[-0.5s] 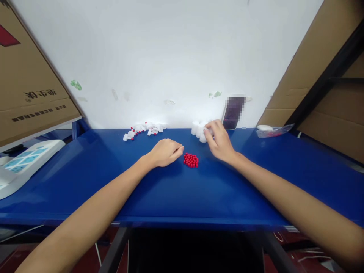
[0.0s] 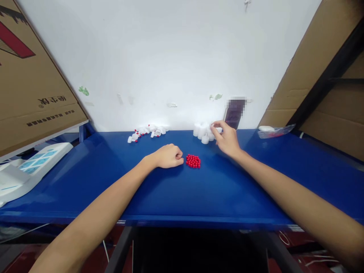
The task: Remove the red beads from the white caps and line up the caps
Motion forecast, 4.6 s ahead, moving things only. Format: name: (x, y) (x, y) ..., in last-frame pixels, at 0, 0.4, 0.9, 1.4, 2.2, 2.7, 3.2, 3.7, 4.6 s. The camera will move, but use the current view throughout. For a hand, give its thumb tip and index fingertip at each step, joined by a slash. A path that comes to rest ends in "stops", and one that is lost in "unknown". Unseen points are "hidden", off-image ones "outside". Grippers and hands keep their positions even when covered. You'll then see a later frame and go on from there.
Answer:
white plastic cap: (152, 135) (152, 135) (152, 135) (153, 135) (154, 136) (191, 132) (197, 133) (197, 145) hidden
small red bead: hidden hidden hidden hidden hidden (196, 134) (199, 127) (188, 143) (190, 142)
left hand: (181, 160)/(173, 160) (181, 161)/(176, 161) (182, 161)/(180, 163) (170, 144)/(171, 142) (157, 137)/(156, 137) (187, 143)/(195, 136) (189, 152)/(200, 144) (189, 147)/(185, 148) (191, 146)/(186, 151)
right hand: (212, 127)/(210, 127) (208, 130)/(206, 131) (210, 132)/(207, 131) (203, 143)/(199, 144) (202, 146)/(198, 147) (195, 138)/(190, 140) (198, 136)/(192, 127) (193, 146)/(188, 143) (193, 146)/(189, 144)

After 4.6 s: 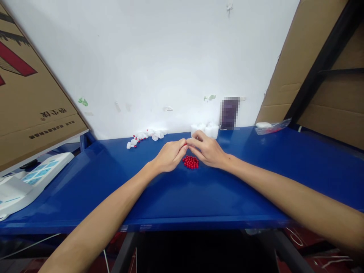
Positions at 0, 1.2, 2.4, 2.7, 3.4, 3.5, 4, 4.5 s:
white plastic cap: (129, 146) (129, 146) (129, 146) (129, 146) (132, 141) (134, 140) (150, 143) (184, 149)
small red bead: (187, 143) hidden (182, 159) (183, 160) hidden hidden hidden hidden
left hand: (188, 147)/(183, 153) (174, 158)/(165, 159) (180, 162)/(175, 164) (181, 161)/(178, 165) (137, 140)/(133, 137) (139, 141)/(134, 139) (155, 137)/(153, 142) (191, 148)/(188, 151)
right hand: (190, 146)/(186, 145) (208, 126)/(206, 126) (207, 130)/(204, 129) (206, 133)/(202, 135) (198, 143)/(205, 148) (198, 142)/(202, 147) (197, 146)/(203, 150) (191, 152)/(191, 152)

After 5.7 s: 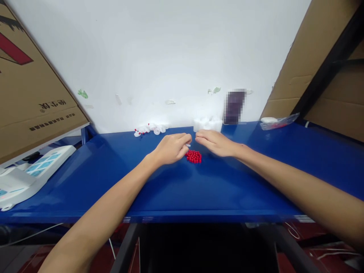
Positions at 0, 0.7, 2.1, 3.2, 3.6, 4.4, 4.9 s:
white plastic cap: (188, 145) hidden hidden (181, 136) (183, 134) (209, 130) (200, 137)
left hand: (184, 145)/(188, 147) (185, 148)/(186, 152) (185, 149)/(185, 154) (186, 139)/(186, 125) (188, 140)/(188, 123) (174, 141)/(183, 137) (183, 140)/(193, 135)
right hand: (196, 139)/(203, 144) (204, 150)/(209, 153) (203, 153)/(207, 158) (194, 144)/(184, 137) (196, 142)/(182, 132) (212, 131)/(205, 122) (197, 140)/(198, 141)

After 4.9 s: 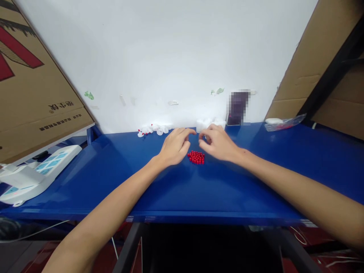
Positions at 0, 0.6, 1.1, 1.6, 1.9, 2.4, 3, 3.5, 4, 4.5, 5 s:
white plastic cap: (204, 138) (191, 146) (197, 138) (196, 143) (198, 145) (209, 130) (215, 123) hidden hidden hidden hidden
white plastic cap: hidden hidden hidden hidden hidden hidden hidden (203, 133) (201, 142) (200, 141) (200, 137)
small red bead: hidden (193, 139) (192, 136) hidden hidden hidden (183, 146) (188, 155) (186, 156) stops
left hand: (186, 141)/(196, 136) (193, 131)/(198, 127) (193, 140)/(193, 141) (192, 146)/(194, 146) (193, 149)/(191, 150) (183, 136)/(174, 147) (182, 146)/(185, 147) (187, 155)/(187, 155) (184, 157)/(188, 157) (188, 157)/(188, 157) (161, 138)/(162, 129)
right hand: (200, 141)/(200, 142) (192, 145)/(194, 150) (198, 137)/(195, 139) (192, 149)/(193, 143) (188, 153)/(197, 146) (209, 129)/(207, 130) (220, 120)/(214, 121) (206, 136)/(199, 133) (205, 144)/(200, 143) (205, 143)/(201, 142) (205, 144)/(200, 137)

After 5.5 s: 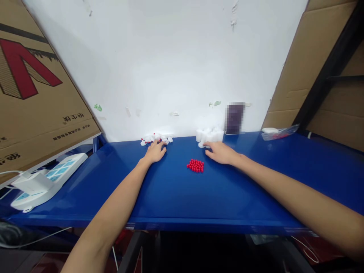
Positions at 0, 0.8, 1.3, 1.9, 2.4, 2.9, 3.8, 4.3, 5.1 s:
white plastic cap: (163, 142) (171, 145) (186, 152) hidden hidden hidden (177, 146) (178, 148) (179, 150)
left hand: (165, 148)/(167, 144) (177, 147)/(171, 148) (192, 148)/(195, 149) (191, 148)/(192, 151) (190, 146)/(192, 148) (191, 146)/(193, 147) (177, 143)/(177, 148) (177, 145)/(177, 150) (179, 146)/(179, 150)
right hand: (207, 151)/(203, 145) (205, 151)/(201, 150) (195, 155)/(196, 157) (194, 153)/(198, 157) (193, 151)/(194, 153) (192, 151)/(195, 154) (204, 155)/(215, 161) (207, 152)/(213, 158) (203, 151)/(205, 157)

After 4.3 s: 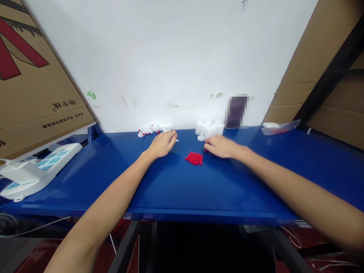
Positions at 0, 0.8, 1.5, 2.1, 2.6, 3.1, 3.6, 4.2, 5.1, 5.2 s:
white plastic cap: (176, 140) (178, 142) (187, 141) (204, 134) (204, 134) hidden hidden hidden hidden hidden
white plastic cap: (168, 132) (168, 132) (168, 132) (168, 132) (168, 132) (168, 132) (168, 132) (166, 137) (185, 138) (187, 138)
left hand: (176, 137)/(176, 142) (178, 138)/(177, 143) (192, 144)/(193, 134) (169, 141)/(169, 130) (170, 141)/(169, 131) (170, 141)/(170, 131) (169, 140)/(172, 129) (167, 138)/(166, 139) (190, 136)/(183, 144) (191, 135)/(183, 144)
right hand: (206, 146)/(212, 151) (202, 144)/(204, 151) (199, 144)/(187, 139) (206, 140)/(199, 130) (205, 142)/(199, 132) (205, 142)/(199, 131) (203, 143)/(197, 143) (203, 143)/(197, 143) (188, 147)/(190, 145) (189, 146)/(190, 145)

